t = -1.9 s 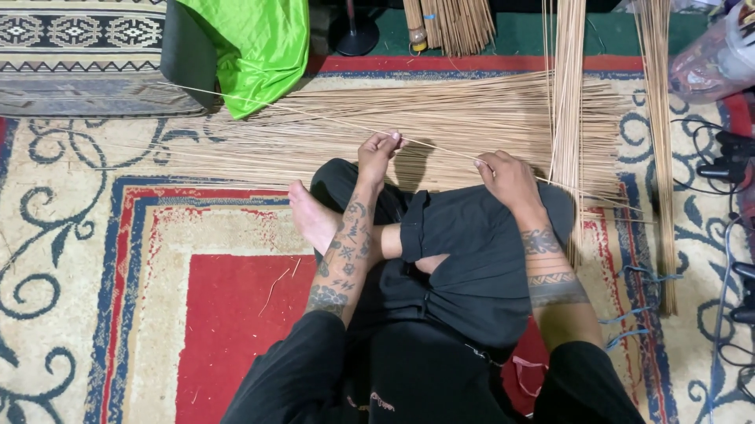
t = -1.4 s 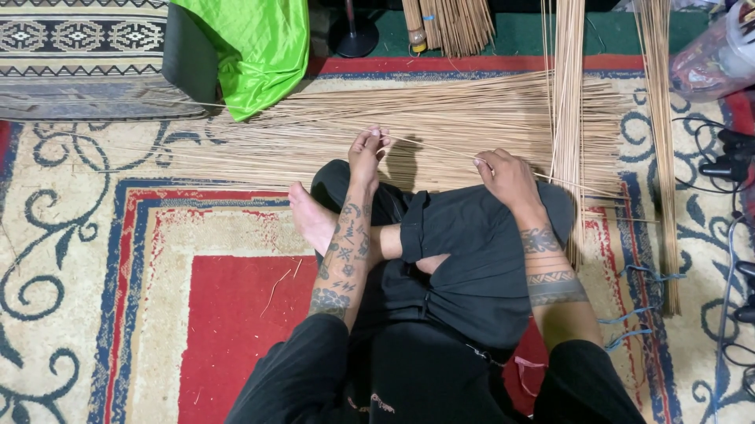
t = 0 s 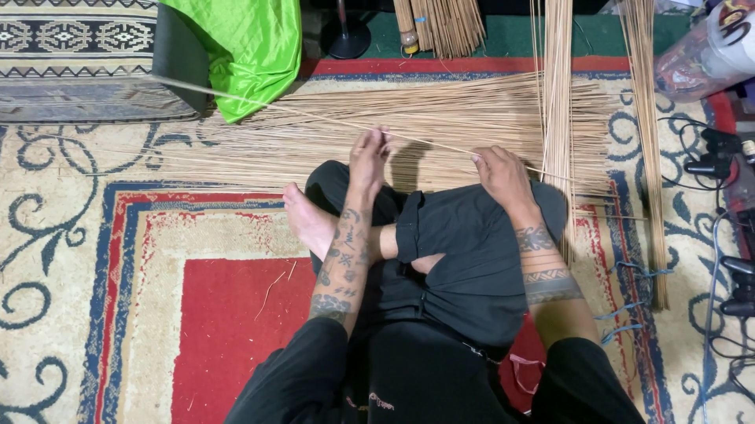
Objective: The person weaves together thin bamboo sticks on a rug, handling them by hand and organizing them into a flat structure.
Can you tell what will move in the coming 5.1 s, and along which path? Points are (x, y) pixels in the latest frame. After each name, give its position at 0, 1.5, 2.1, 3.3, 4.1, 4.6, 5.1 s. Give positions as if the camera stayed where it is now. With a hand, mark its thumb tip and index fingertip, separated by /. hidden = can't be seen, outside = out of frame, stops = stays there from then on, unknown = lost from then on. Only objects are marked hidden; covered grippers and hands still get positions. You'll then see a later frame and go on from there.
thin bamboo stick: (383, 132) (568, 236) (585, 184) (493, 151) (493, 145) (619, 156) (519, 99)
left hand: (377, 132)/(378, 126) (396, 148)/(390, 154) (397, 153)/(395, 153) (368, 128)/(371, 130) (308, 127)/(312, 119) (433, 178)/(435, 165) (453, 186)/(457, 182)
right hand: (474, 159)/(472, 154) (451, 157)/(446, 150) (453, 157)/(443, 161) (496, 140)/(483, 141) (536, 137)/(521, 135) (570, 155)/(557, 145) (483, 159)/(475, 137)

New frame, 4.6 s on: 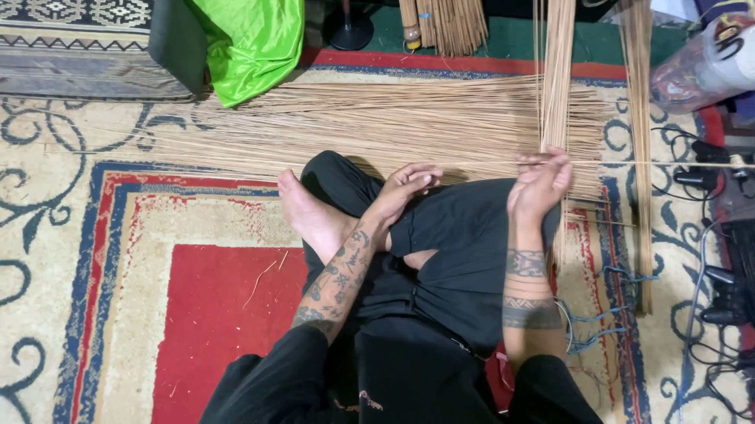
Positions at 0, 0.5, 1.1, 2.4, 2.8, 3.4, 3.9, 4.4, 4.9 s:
thin bamboo stick: (613, 163) (520, 102) (516, 93) hidden hidden hidden hidden hidden hidden
thin bamboo stick: hidden hidden hidden hidden hidden hidden (245, 97) (509, 69) (575, 137)
left hand: (431, 177)/(433, 164) (450, 186)/(455, 182) (510, 126)/(521, 90) (386, 160)/(386, 162) (387, 163)/(386, 165) (387, 158)/(388, 153) (345, 126)/(350, 125) (367, 122)/(368, 116) (420, 146)/(424, 141)
right hand: (566, 160)/(553, 149) (482, 160)/(474, 138) (486, 219)/(485, 203) (464, 163)/(465, 145) (463, 162)/(461, 153) (463, 164)/(461, 154) (462, 163)/(460, 153) (460, 162)/(460, 149) (485, 137)/(475, 134)

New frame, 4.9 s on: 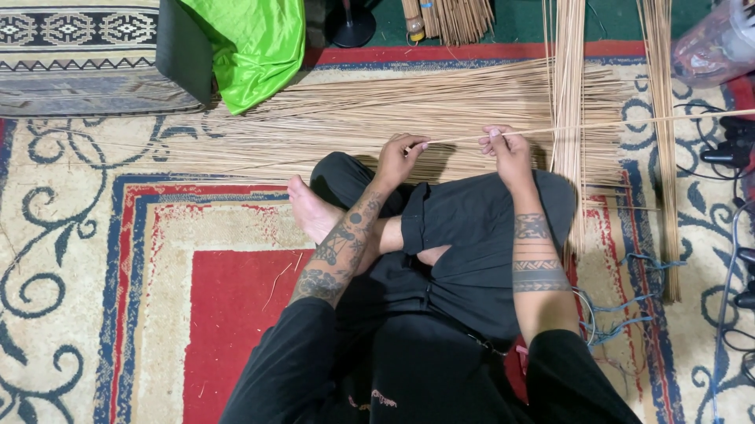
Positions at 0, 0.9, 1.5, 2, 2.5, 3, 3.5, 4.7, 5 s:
thin bamboo stick: (590, 126) (582, 123) (582, 125) (579, 147) (568, 138) stops
left hand: (427, 145)/(430, 139) (414, 144)/(418, 142) (411, 142)/(415, 139) (395, 139)/(405, 130) (365, 124)/(362, 127) (360, 125)/(358, 124) (360, 130)/(354, 125) (364, 125)/(366, 126) (363, 122)/(361, 119)
right hand: (494, 131)/(484, 128) (513, 125)/(502, 126) (522, 124)/(514, 123) (515, 128)/(508, 128) (536, 127)/(524, 127) (532, 127)/(521, 128) (532, 127)/(521, 127) (528, 129)/(519, 127) (524, 129)/(516, 127)

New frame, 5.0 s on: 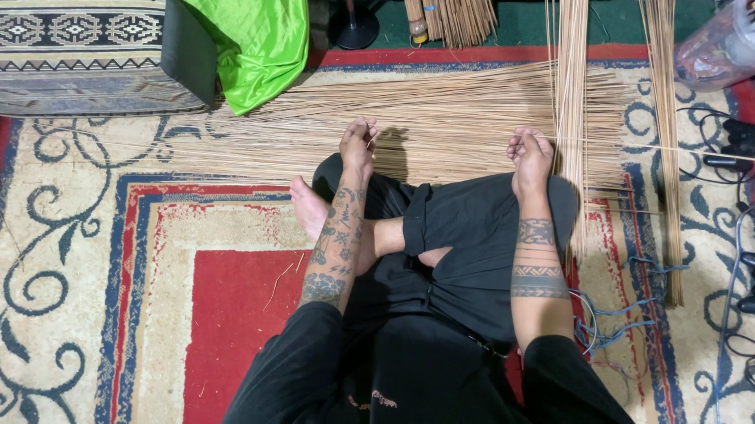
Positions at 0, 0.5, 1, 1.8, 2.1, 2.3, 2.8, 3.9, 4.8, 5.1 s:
thin bamboo stick: (566, 139) (566, 135) (561, 140) (565, 136) (562, 139) (566, 134) (564, 138) (565, 138) (544, 144) (386, 134)
left hand: (364, 123)/(362, 120) (365, 124)/(364, 121) (332, 119)/(333, 113) (376, 117)/(378, 114) (346, 113)/(351, 117) (370, 116)/(371, 120) (380, 120)/(380, 122) (364, 116)/(368, 121) (438, 146)/(444, 146) (392, 125)/(397, 125)
right hand: (525, 132)/(517, 129) (526, 130)/(517, 129) (557, 129)/(543, 129) (530, 125)/(519, 128) (551, 125)/(536, 127) (522, 125)/(509, 128) (520, 127)/(507, 127) (524, 126)/(514, 127) (477, 148)/(472, 143) (531, 130)/(546, 123)

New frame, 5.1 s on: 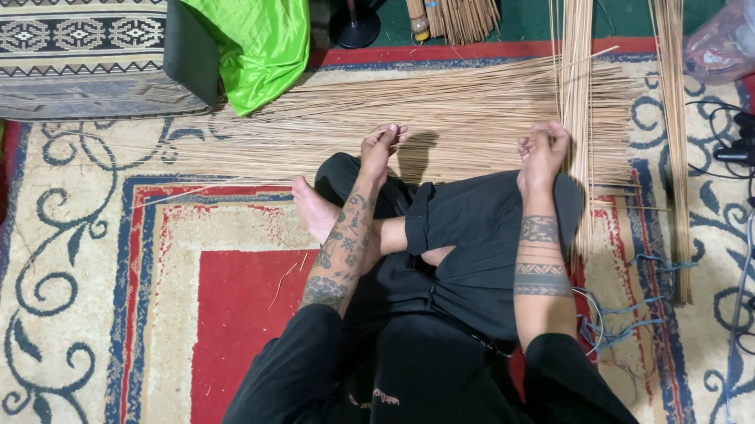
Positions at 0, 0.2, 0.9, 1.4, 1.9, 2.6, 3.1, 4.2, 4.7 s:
thin bamboo stick: (389, 134) (397, 137) (471, 124) (585, 160) (582, 172) (589, 185) (571, 163) (511, 140) (510, 141)
left hand: (396, 125)/(401, 125) (407, 129)/(412, 130) (366, 112)/(379, 109) (434, 146)/(428, 132) (439, 164)/(435, 147) (445, 159)/(443, 162) (437, 138)/(440, 121) (441, 144)/(445, 138) (397, 131)/(403, 124)
right hand: (537, 129)/(552, 121) (499, 139)/(510, 112) (532, 130)/(517, 121) (472, 152)/(464, 150) (477, 158)/(468, 152) (484, 160)/(479, 153) (549, 133)/(554, 122) (478, 127)/(471, 124) (477, 135)/(466, 137)

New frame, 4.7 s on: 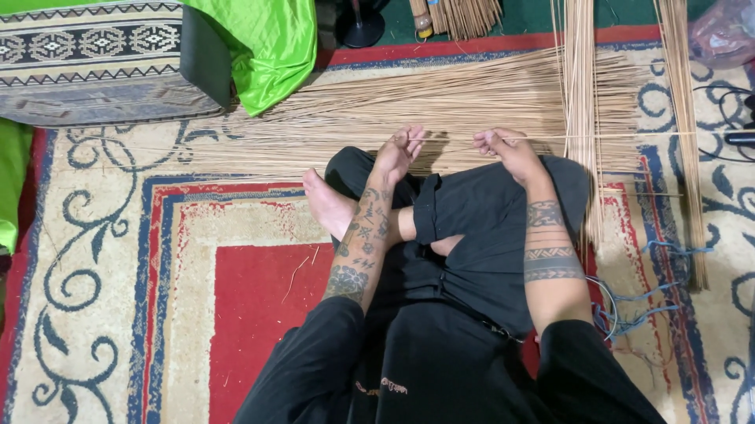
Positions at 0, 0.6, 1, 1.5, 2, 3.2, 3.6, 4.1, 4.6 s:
thin bamboo stick: (519, 138) (541, 132) (555, 137) (574, 133) (579, 127) hidden hidden hidden hidden
left hand: (406, 132)/(412, 125) (387, 119)/(394, 122) (417, 133)/(398, 134) (420, 134)/(416, 138) (399, 135)/(395, 133) (447, 164)/(443, 163) (439, 172)/(435, 165) (410, 158)/(410, 162) (410, 130)/(413, 127)
right hand: (486, 132)/(476, 135) (512, 122)/(502, 122) (492, 133)/(482, 131) (499, 131)/(490, 127) (507, 127)/(498, 122) (649, 72)/(632, 83) (582, 176)/(581, 169) (582, 114)/(583, 107) (487, 145)/(484, 138)

